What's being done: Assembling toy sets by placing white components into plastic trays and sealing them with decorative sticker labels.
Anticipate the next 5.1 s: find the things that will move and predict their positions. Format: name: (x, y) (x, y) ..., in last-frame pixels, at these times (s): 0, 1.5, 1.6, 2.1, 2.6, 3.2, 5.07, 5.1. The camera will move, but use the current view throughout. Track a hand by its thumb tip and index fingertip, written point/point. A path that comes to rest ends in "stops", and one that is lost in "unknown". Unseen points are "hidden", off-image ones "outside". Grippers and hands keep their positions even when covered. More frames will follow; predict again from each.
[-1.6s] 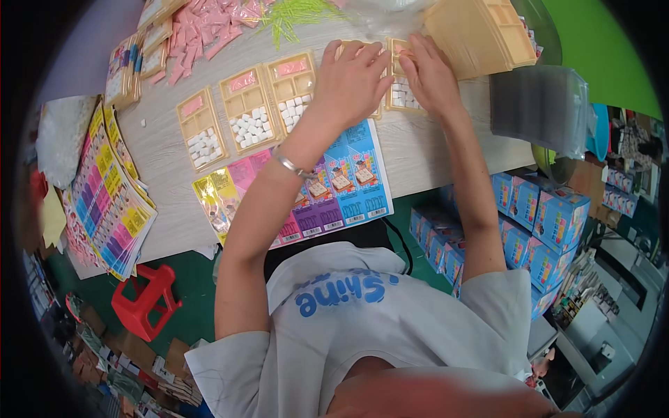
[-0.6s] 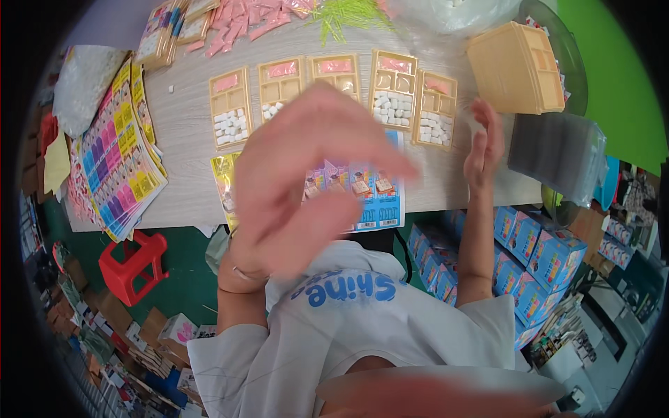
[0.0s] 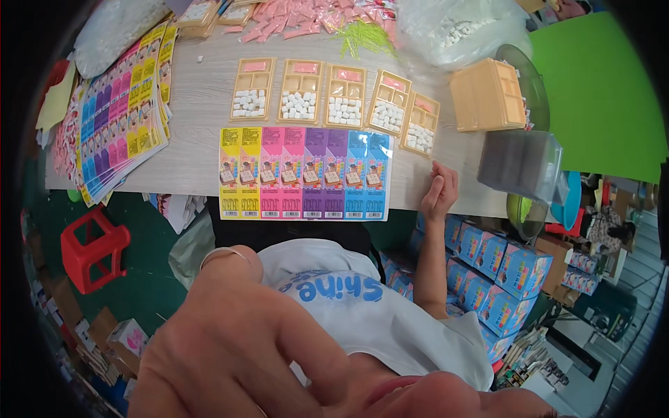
left hand: outside (335, 181)/(336, 149) (335, 185)/(334, 150) (339, 191)/(336, 157) (315, 114)/(316, 99) (361, 98)/(357, 69) (346, 110)/(356, 113) (350, 113)/(359, 118)
right hand: (439, 174)/(434, 162) (543, 153)/(546, 151) (481, 123)/(483, 117) (392, 19)/(392, 19) (358, 69)/(363, 68) (386, 34)/(386, 28) (386, 113)/(384, 109) (386, 116)/(384, 113)

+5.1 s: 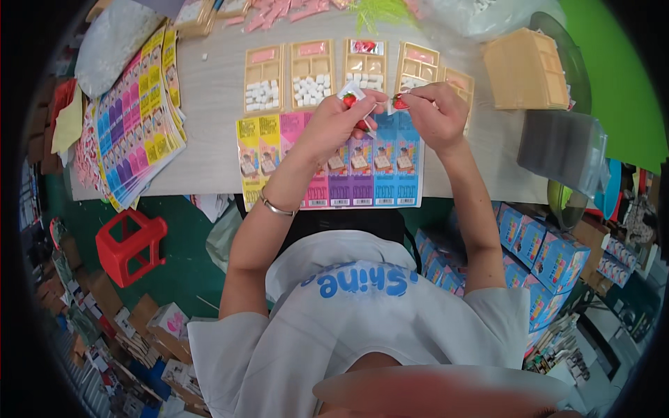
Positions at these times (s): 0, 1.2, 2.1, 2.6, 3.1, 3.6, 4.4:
strawberry sachet: (399, 102) (416, 57) stops
strawberry sachet: (351, 98) (345, 127) (403, 152) (466, 86) (471, 82) (461, 79) (461, 79)
strawberry sachet: (364, 125) (354, 153) (371, 147) (380, 144) (383, 119) (352, 65) hidden
left hand: (369, 98)/(380, 101) (345, 118)/(373, 118) (390, 143)/(393, 149) (379, 142)/(381, 123) (368, 122)/(368, 111) (317, 115)/(310, 99) (340, 85)/(322, 48)
right hand: (409, 97)/(406, 94) (426, 61)/(436, 61) (418, 155)/(418, 146) (477, 87)/(472, 89) (474, 82)/(481, 88) (359, 65)/(359, 70) outside

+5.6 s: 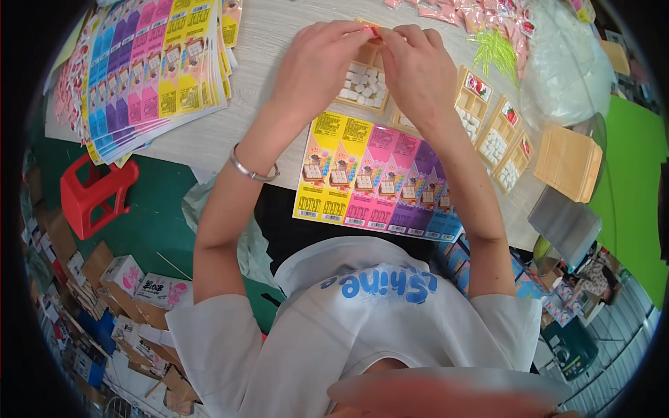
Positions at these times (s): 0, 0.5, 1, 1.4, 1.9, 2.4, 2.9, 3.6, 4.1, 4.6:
clear plastic lid: hidden hidden hidden hidden (585, 240) (552, 250) (533, 179) (538, 181) stops
left hand: (354, 54)/(362, 33) (381, 76)/(374, 35) (389, 77)/(392, 29) (437, 206)/(459, 176) (426, 207)/(449, 183) (510, 228)/(519, 203) (510, 159)/(520, 138) (508, 186)/(526, 162) (512, 190)/(541, 173) (507, 195)/(531, 164)
right hand: (385, 49)/(387, 37) (433, 74)/(435, 46) (590, 250)/(596, 248) (583, 237)/(580, 235) (584, 235)/(581, 233) (560, 243)/(553, 235) (513, 168)/(512, 168) (579, 242)/(580, 239) stops

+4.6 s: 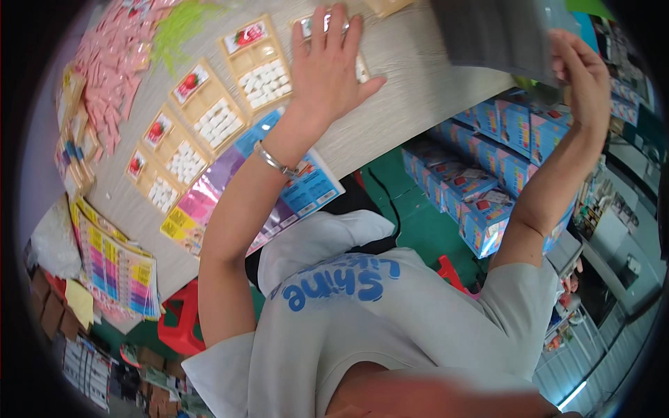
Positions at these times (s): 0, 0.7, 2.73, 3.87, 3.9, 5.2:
clear plastic lid: (544, 37) (300, 103) (275, 66) stops
clear plastic lid: hidden hidden (599, 21) (207, 107) stops
clear plastic lid: hidden hidden hidden (550, 24) (561, 32) (169, 149)
left hand: (380, 75)/(359, 17) (288, 117)/(277, 79) (310, 182)/(314, 142) (249, 89)/(209, 69) (254, 86)/(214, 65) (182, 169)/(165, 155)
right hand: (555, 39)/(549, 33) (323, 91)/(322, 100) (604, 48)/(598, 47) (541, 18)/(549, 9) (574, 31)/(578, 23) (191, 148)/(203, 142)

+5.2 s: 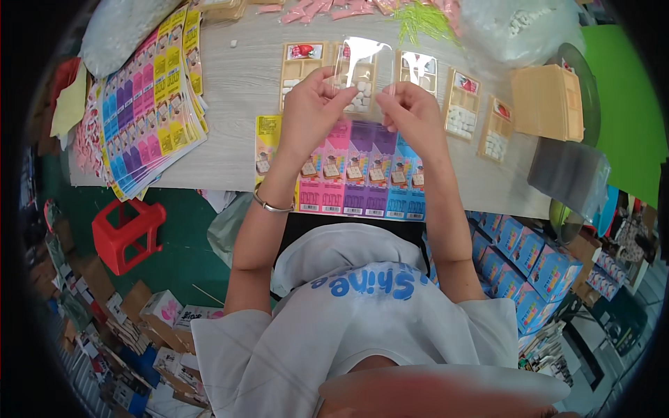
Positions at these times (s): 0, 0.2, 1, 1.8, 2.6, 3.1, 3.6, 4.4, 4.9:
multicolored sticker sheet: (345, 167) (345, 167) (345, 167) (345, 167) (345, 167) (346, 175) (384, 182) (378, 191) (384, 186)
yellow sticker label: (266, 160) (266, 160) (266, 160) (266, 160) (266, 160) (266, 160) (266, 160) (297, 193) (300, 198)
clear plastic lid: hidden hidden (589, 183) (390, 85) (301, 80) stops
left hand: (359, 97)/(341, 74) (345, 81)/(332, 50) (383, 93)/(371, 52) (376, 130)/(366, 82) (342, 98)/(322, 50) (283, 153)/(252, 133) (303, 149)/(309, 145) (302, 144)/(306, 145) (308, 141)/(314, 143)
right hand: (382, 93)/(384, 99) (364, 92)/(380, 84) (593, 180)/(590, 177) (417, 109)/(408, 110) (407, 137)/(408, 122) (344, 143)/(345, 131) (395, 148)/(396, 145) (318, 149)/(307, 144) (333, 172)/(326, 168)

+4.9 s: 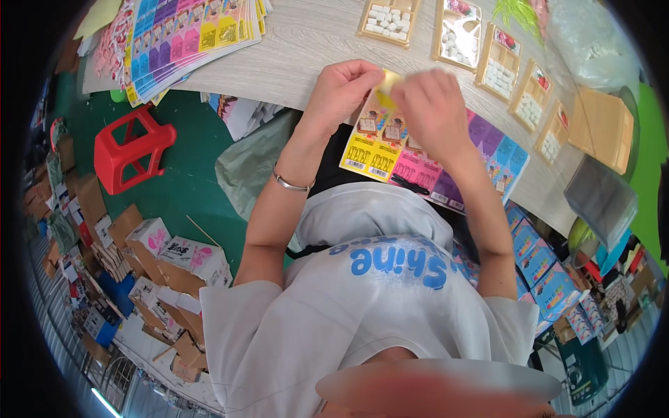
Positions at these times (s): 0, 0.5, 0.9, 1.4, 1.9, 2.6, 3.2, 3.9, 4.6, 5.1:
beige tray with white pieces: (389, 15) (389, 15) (389, 15) (389, 15) (389, 15) (407, 21) (455, 82) (463, 151) (445, 174) outside
multicolored sticker sheet: (434, 148) (436, 133) stops
yellow sticker label: (368, 123) (392, 142) (396, 15) outside (393, 2) (407, 5) (459, 67) (497, 155) (485, 178) outside
strawberry sachet: outside outside outside outside outside outside (452, 32) hidden hidden outside
clear plastic lid: (389, 15) (389, 15) (389, 15) (389, 15) (389, 15) (407, 21) (452, 80) hidden hidden outside
left hand: (380, 72)/(384, 77) (370, 127)/(389, 58) (377, 6)/(371, 5) outside (386, 9)/(360, 6) (372, 12)/outside (426, 68)/(436, 34) (437, 139)/(421, 117) (436, 177)/(454, 179) outside
right hand: (401, 112)/(398, 104) (470, 133)/(496, 109) (435, 28)/(450, 10) (422, 7)/outside (413, 9)/outside (458, 24)/(451, 5) (481, 66)/(475, 46) (460, 165)/(482, 153) (453, 189)/(466, 181) (472, 107)/(484, 84)

